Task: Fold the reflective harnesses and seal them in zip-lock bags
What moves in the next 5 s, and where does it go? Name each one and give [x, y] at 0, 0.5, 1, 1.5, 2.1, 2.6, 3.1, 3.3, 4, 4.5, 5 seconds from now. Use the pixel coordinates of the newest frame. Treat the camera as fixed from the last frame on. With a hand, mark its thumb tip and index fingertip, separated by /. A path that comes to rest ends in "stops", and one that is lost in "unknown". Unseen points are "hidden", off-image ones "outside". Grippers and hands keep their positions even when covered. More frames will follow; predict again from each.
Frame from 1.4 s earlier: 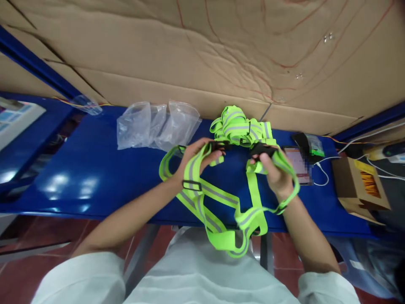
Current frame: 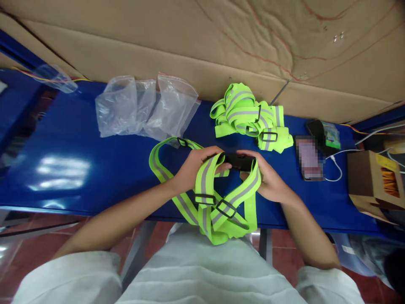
neon yellow reflective harness: [218, 194] [226, 204] [235, 195] [229, 190] [225, 191] [224, 195] [229, 188] [232, 190] [223, 196] [235, 187] [243, 194]
left hand: [233, 168]/[224, 164] [243, 180]/[241, 163] [253, 180]/[246, 165] [241, 162]/[242, 159] [246, 174]/[243, 163] [248, 194]/[248, 195] [248, 201]/[253, 205] [247, 204]/[250, 210] [239, 195]/[243, 196] [247, 212]/[248, 206] [246, 223]/[251, 211]
right hand: [244, 177]/[240, 157] [257, 194]/[248, 169] [271, 166]/[262, 135] [252, 156]/[243, 154] [241, 163]/[233, 164] [249, 165]/[245, 172] [247, 158]/[243, 159] [248, 162]/[243, 157] [228, 187]/[224, 169] [250, 168]/[243, 169] [254, 167]/[246, 167]

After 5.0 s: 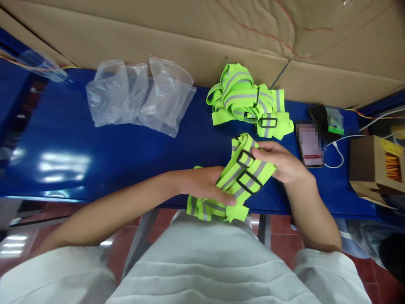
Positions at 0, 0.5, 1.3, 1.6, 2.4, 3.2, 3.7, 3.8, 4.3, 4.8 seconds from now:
neon yellow reflective harness: [239, 179] [246, 189] [273, 168] [282, 157] [290, 151] [239, 183] [236, 191] [238, 194] [238, 195] [247, 188]
left hand: [241, 207]/[248, 196] [221, 232]/[245, 211] [213, 210]/[223, 198] [192, 181]/[199, 179] [329, 176]/[331, 141] [253, 187]/[257, 185] [250, 215]/[266, 224] [246, 221]/[267, 234] [190, 268]/[234, 229] [254, 176]/[257, 174]
right hand: [250, 151]/[242, 153] [267, 151]/[257, 151] [373, 103]/[343, 100] outside/[375, 79] [344, 93]/[325, 86] [274, 133]/[254, 128] [235, 200]/[245, 144] [235, 196]/[247, 147] [269, 178]/[269, 166] [296, 158]/[314, 113]

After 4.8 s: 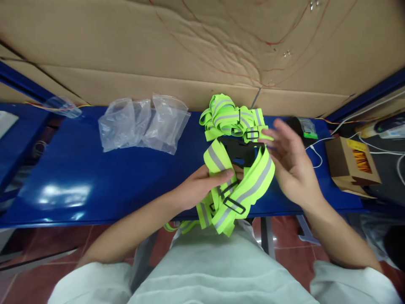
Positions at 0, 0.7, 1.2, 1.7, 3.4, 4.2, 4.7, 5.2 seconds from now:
neon yellow reflective harness: [235, 186] [226, 194] [224, 195] [219, 195] [211, 188] [211, 186] [213, 187] [215, 181]
left hand: [238, 174]/[243, 175] [240, 170]/[242, 171] [234, 175]/[236, 167] [235, 170]/[229, 174] [214, 154]/[217, 162] [225, 165]/[227, 155] [228, 175]/[224, 173] [229, 182]/[233, 168]
right hand: [267, 158]/[271, 126] [246, 174]/[247, 160] [246, 165]/[241, 166] [241, 166]/[238, 155] [243, 168]/[234, 158] [223, 177]/[226, 163] [228, 186]/[230, 160] [221, 151]/[226, 162]

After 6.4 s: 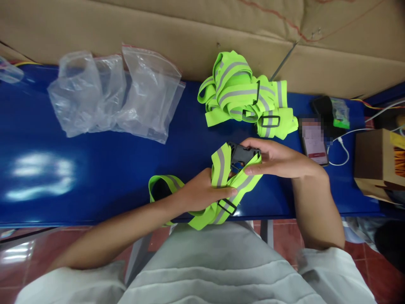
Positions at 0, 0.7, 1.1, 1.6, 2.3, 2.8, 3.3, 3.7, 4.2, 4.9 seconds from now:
neon yellow reflective harness: [225, 184] [230, 183] [218, 179] [215, 184] [224, 181] [215, 183] [217, 187] [223, 182] [234, 178] [220, 183]
left hand: [240, 190]/[237, 184] [252, 195]/[251, 190] [238, 188]/[238, 189] [235, 188]/[236, 190] [238, 193]/[247, 197] [233, 186]/[240, 186] [233, 193]/[229, 184] [236, 203]/[240, 202] [244, 197]/[242, 208] [235, 191]/[238, 195]
right hand: [244, 172]/[236, 156] [240, 156]/[238, 151] [231, 158]/[220, 155] [217, 175]/[215, 163] [227, 153]/[226, 148] [218, 195]/[214, 153] [220, 170]/[218, 157] [228, 167]/[232, 161] [235, 149]/[223, 157] [216, 183]/[214, 155]

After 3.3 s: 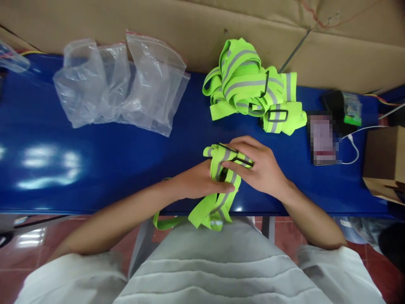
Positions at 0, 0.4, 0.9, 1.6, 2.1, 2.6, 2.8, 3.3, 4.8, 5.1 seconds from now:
neon yellow reflective harness: [220, 182] [227, 176] [238, 172] [223, 178] [226, 175] [226, 179] [228, 175] [233, 177] [231, 170] [230, 171]
left hand: [236, 188]/[233, 179] [240, 197]/[244, 197] [248, 191]/[246, 203] [239, 186]/[242, 190] [244, 183]/[244, 179] [244, 179]/[240, 166] [243, 181]/[240, 171] [228, 201]/[235, 195] [241, 184]/[239, 178] [241, 184]/[240, 183]
right hand: [224, 163]/[222, 151] [233, 160]/[236, 155] [240, 143]/[227, 151] [219, 177]/[218, 149] [227, 158]/[226, 147] [226, 158]/[229, 138] [227, 157]/[229, 136] [241, 151]/[238, 151] [235, 145]/[229, 146] [234, 143]/[228, 142]

